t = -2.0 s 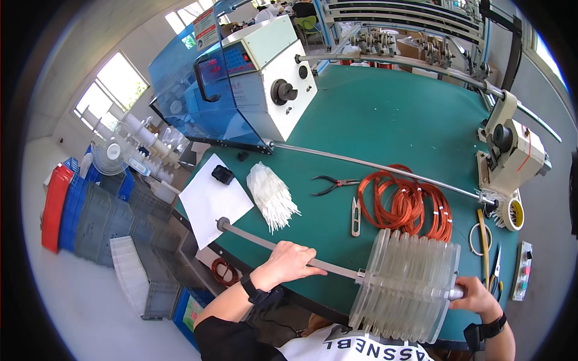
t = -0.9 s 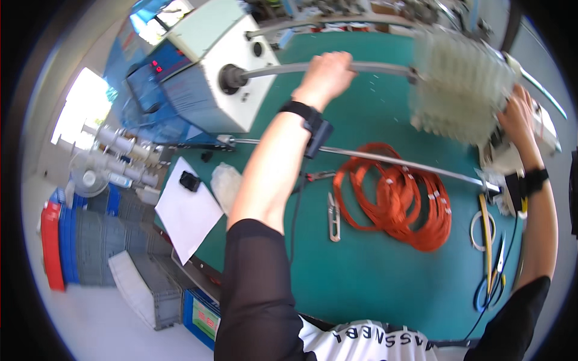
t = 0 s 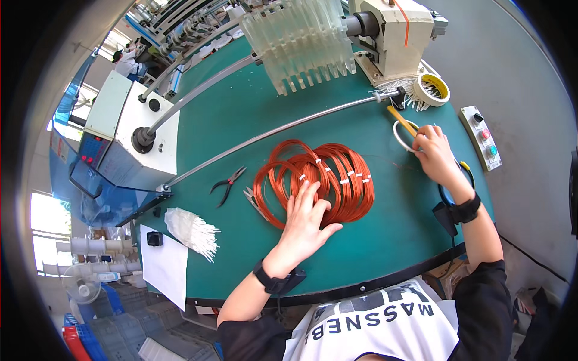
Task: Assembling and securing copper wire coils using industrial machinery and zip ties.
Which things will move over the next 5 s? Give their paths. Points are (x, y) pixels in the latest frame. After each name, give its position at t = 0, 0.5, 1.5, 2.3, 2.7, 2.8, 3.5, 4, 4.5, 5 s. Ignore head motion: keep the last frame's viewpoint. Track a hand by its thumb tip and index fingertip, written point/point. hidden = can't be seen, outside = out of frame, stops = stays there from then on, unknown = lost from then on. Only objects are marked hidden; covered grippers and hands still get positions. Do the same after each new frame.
thin white tape roll: (407, 135) (373, 176) (295, 125) (308, 99) (380, 59) (375, 48) (372, 86) (379, 94) (369, 118) (404, 149)
left hand: (334, 221)/(327, 205) (375, 164)/(379, 155) (254, 31)/(249, 33) (273, 55)/(253, 34) (271, 55)/(258, 36) (273, 54)/(255, 39) (363, 80)/(365, 84) (365, 70)/(372, 75) (362, 88)/(367, 93) (360, 99)/(365, 103)
right hand: (422, 150)/(419, 145) (393, 144)/(388, 155) (303, 145)/(299, 154) (325, 91)/(320, 94) (391, 50)/(391, 54) (388, 47)/(390, 56) (386, 76)/(384, 70) (356, 63)/(359, 33) (360, 79)/(365, 42) (368, 91)/(375, 56)

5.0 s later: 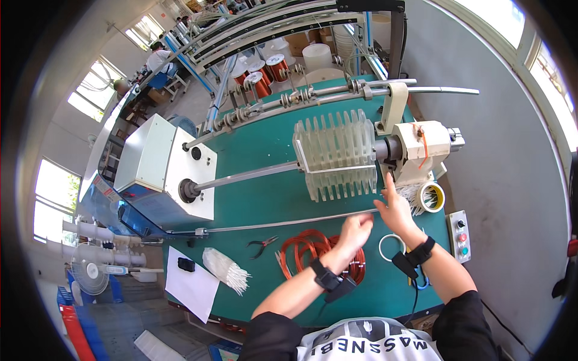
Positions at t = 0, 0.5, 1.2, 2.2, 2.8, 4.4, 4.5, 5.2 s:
flat yellow stick: (409, 255) (409, 255) (409, 255) (409, 255) (357, 252) (336, 33) (336, 32) (332, 26)
blue transparent safety cover: (113, 199) (113, 199) (113, 199) (113, 199) (113, 199) (119, 218) (119, 218) (131, 220)
left hand: (370, 215)/(373, 214) (348, 84)/(348, 86) (331, 141)/(327, 135) (316, 273)/(311, 264) (347, 261)/(347, 243) (129, 250)/(128, 248) (129, 250)/(128, 248) (136, 250)/(143, 242)
right hand: (378, 203)/(392, 173) (393, 205)/(390, 192) (374, 163)/(371, 172) (410, 217)/(414, 218) (366, 255)/(363, 249) (358, 20)/(357, 20) stops

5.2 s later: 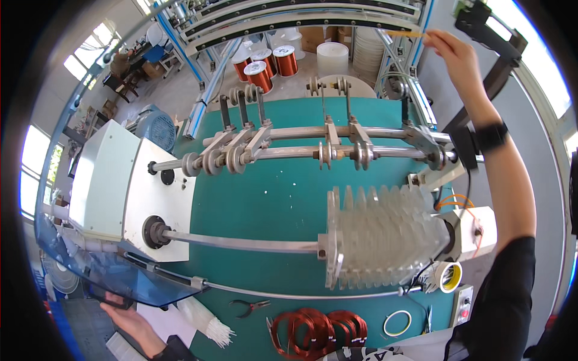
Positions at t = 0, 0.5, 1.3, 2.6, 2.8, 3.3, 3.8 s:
flat yellow stick: (405, 34) (523, 319) (459, 342) (424, 354) (424, 354) (424, 354) (423, 337)
blue transparent safety cover: (90, 253) (116, 232) outside outside stops
left hand: (100, 307)/(105, 291) outside/(241, 346) (426, 349)/(423, 330) outside stops
right hand: (435, 41)/(427, 34) (549, 303)/(544, 300) (457, 315)/(463, 304) (372, 355)/(376, 351) (372, 355)/(376, 350) (373, 358)/(377, 354) (417, 331)/(430, 322)

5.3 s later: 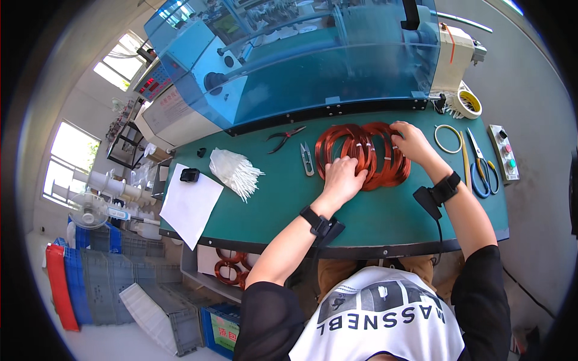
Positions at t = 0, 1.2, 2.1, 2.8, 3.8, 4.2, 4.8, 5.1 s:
bunch of copper wire coils: (345, 153) (370, 200) (372, 198) (358, 197) (334, 193) (340, 202) (341, 202) (337, 211)
bunch of copper wire coils: (387, 155) (405, 202) (406, 199) (406, 200) (401, 192) stops
left hand: (365, 172)/(354, 170) (394, 230)/(387, 221) (349, 202)/(348, 194) (343, 213)/(353, 209) (341, 214)/(351, 219) (351, 231)/(355, 226) (353, 251)/(359, 233) (318, 199)/(319, 197)
right hand: (395, 136)/(392, 127) (414, 183)/(411, 171) (407, 180)/(391, 176) (391, 174)/(376, 172) (371, 177)/(359, 174) (353, 176)/(342, 178) (340, 175)/(333, 179) (328, 189)/(322, 194)

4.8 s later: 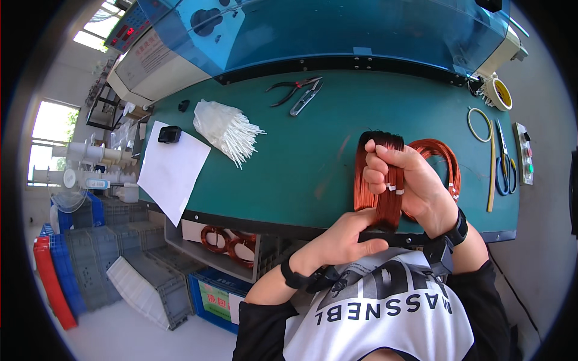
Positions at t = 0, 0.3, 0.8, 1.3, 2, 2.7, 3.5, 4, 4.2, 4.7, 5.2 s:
bunch of copper wire coils: (377, 180) (370, 190) (375, 192) (389, 191) (383, 176) (368, 163) (360, 161) (359, 156) (349, 153) (327, 155) (320, 161)
left hand: (385, 241)/(389, 217) (340, 169)/(341, 166) (365, 169)/(371, 150) (377, 157)/(380, 153) (384, 166)/(365, 136) (377, 229)/(381, 196) (373, 221)/(375, 195) (365, 190)/(369, 180) (360, 188)/(366, 179) (322, 182)/(323, 169) (373, 190)/(381, 200)
right hand: (378, 145)/(369, 149) (366, 163)/(357, 168) (391, 195)/(369, 208) (397, 160)/(397, 145) (397, 149)/(399, 135) (392, 118)/(352, 137) (389, 116)/(348, 133) (390, 115)/(354, 126) (390, 116)/(358, 130) (393, 116)/(358, 129) (375, 104)/(361, 117)

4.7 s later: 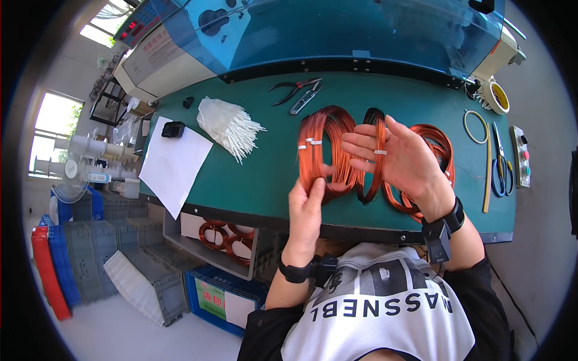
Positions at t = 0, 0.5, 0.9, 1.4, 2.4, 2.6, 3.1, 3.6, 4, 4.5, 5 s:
bunch of copper wire coils: (422, 170) (422, 170) (422, 170) (422, 170) (422, 170) (420, 172) (427, 183) (413, 178) (423, 187) (418, 201) (407, 192)
single copper wire coil: (372, 156) (365, 150) (374, 159) (378, 166) hidden hidden hidden hidden hidden hidden hidden
left hand: (319, 177)/(320, 166) (368, 186)/(376, 196) (376, 198)/(378, 209) (380, 193)/(386, 188) (382, 208)/(378, 172) (422, 220)/(423, 190) (412, 210)/(410, 204) (413, 220)/(415, 212) (421, 251)/(426, 234) (400, 172)/(407, 172) (397, 167)/(398, 166)
right hand: (388, 115)/(355, 128) (371, 104)/(359, 116) (371, 121)/(365, 124) (373, 129)/(368, 130) (464, 185)/(460, 174) (461, 188)/(457, 176) (454, 169)/(435, 161) (435, 158)/(417, 151) (434, 149)/(422, 150) (449, 188)/(429, 192) (417, 171)/(414, 161)

